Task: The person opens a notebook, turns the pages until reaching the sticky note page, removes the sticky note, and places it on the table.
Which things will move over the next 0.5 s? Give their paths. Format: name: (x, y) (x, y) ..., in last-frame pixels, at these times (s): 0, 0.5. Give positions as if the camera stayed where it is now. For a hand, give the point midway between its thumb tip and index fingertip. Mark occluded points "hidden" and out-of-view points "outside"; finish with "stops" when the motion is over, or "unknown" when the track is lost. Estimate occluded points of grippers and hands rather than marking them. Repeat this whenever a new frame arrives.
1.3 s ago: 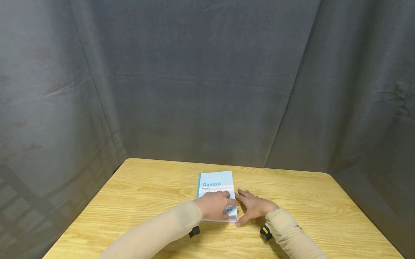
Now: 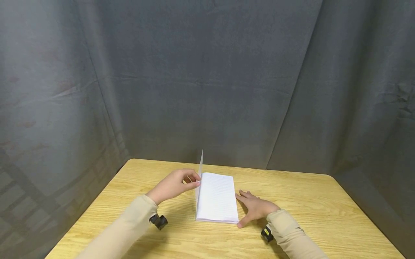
light blue notebook: (215, 196) (206, 195)
left hand: (201, 185) (178, 187)

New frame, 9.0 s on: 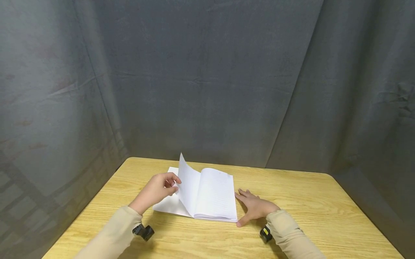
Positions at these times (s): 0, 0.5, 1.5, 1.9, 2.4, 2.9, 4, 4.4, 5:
left hand: (179, 189) (166, 198) (159, 212) (160, 212) (160, 212) (164, 201) (222, 199) (226, 211) (227, 217)

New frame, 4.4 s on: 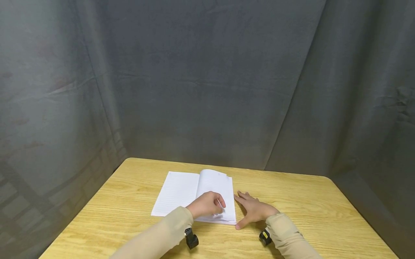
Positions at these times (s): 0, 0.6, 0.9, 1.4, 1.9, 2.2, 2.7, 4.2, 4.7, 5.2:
left hand: (225, 214) (225, 219) (224, 221) (224, 214) (224, 216) (224, 215) (221, 202) (165, 198) (160, 208) (158, 213)

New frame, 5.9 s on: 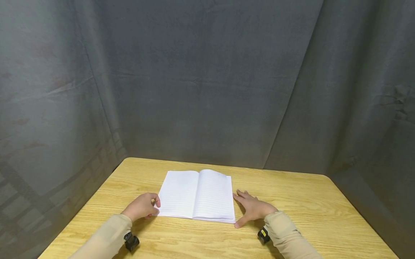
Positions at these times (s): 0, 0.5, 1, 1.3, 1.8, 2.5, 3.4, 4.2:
left hand: (157, 214) (158, 214) (158, 214) (158, 213) (178, 188) (228, 206) (226, 221) (227, 213)

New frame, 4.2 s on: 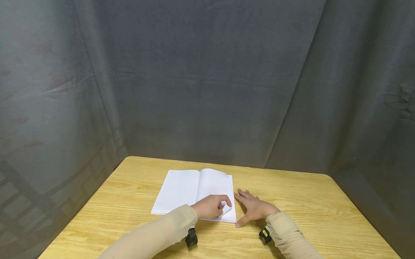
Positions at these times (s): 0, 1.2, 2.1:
left hand: (228, 213) (225, 205) (199, 190)

